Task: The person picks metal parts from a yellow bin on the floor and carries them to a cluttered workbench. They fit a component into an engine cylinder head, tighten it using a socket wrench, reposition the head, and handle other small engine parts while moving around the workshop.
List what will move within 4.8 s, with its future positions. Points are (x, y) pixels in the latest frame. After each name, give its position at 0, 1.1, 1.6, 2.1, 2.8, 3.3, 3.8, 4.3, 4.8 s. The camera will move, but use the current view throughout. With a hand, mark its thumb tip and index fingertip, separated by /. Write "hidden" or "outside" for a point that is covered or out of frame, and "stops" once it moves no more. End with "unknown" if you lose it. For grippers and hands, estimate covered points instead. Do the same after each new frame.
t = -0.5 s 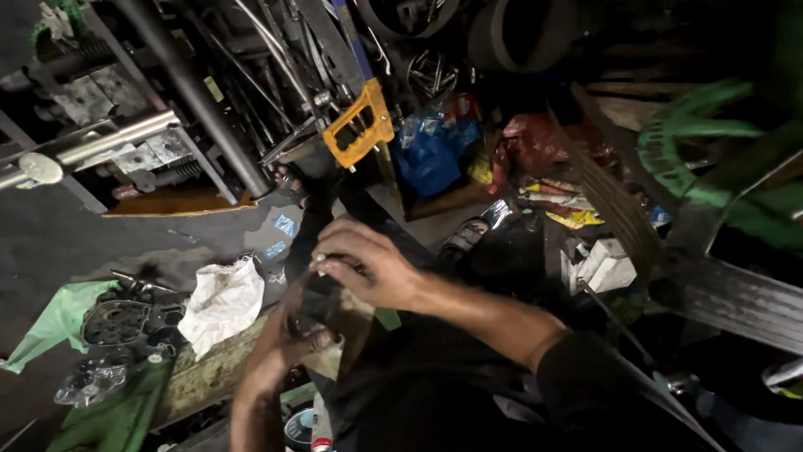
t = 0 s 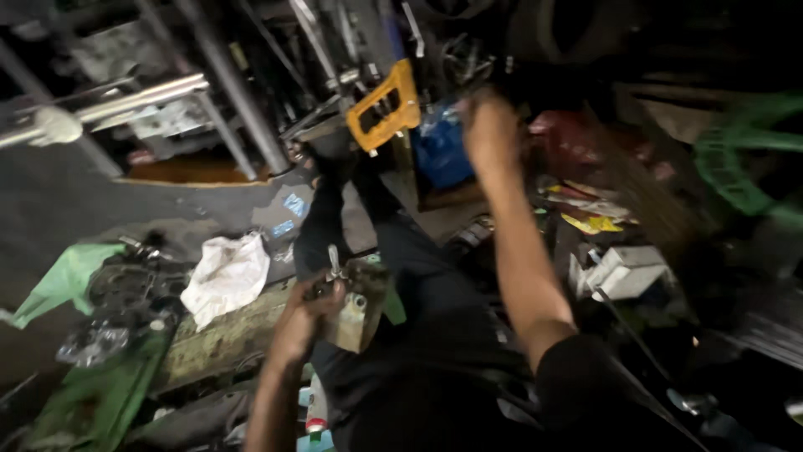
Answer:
steel T-handle tap wrench: (335, 270) (279, 306) (274, 377) (231, 428) (219, 399) (223, 403) outside outside outside
beige metal bracket part: (356, 306) (340, 324) (329, 388) (306, 398) (286, 418) (267, 421) outside outside outside
left hand: (341, 290)/(341, 281) (271, 318)/(308, 275) (270, 381)/(299, 320) (279, 401)/(296, 358) (208, 425)/(238, 353) (201, 427)/(250, 376) outside outside outside
right hand: (458, 101)/(470, 102) (465, 71)/(475, 69) (348, 391)/(330, 382) outside (307, 424)/(296, 404) (307, 406)/(307, 386) outside outside outside

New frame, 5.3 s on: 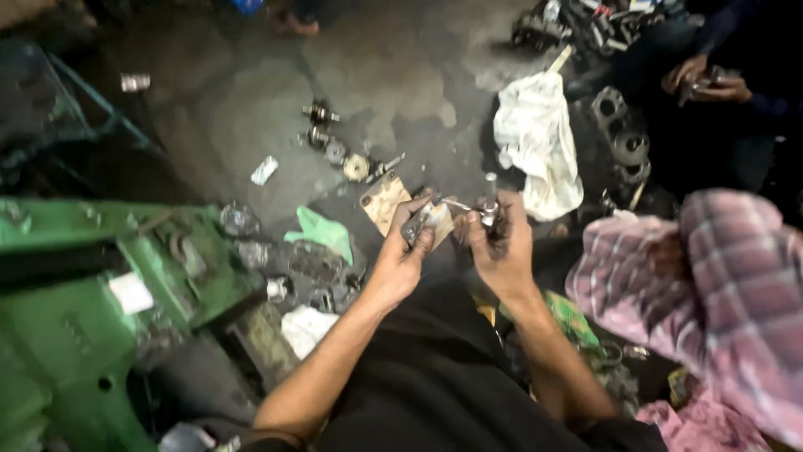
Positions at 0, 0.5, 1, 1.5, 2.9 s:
steel T-handle tap wrench: (488, 213) outside outside outside outside
beige metal bracket part: (404, 211) (475, 14) outside outside outside
left hand: (432, 229)/(431, 202) (504, 26)/(504, 6) outside outside outside
right hand: (472, 215)/(485, 200) (543, 3)/outside outside outside outside

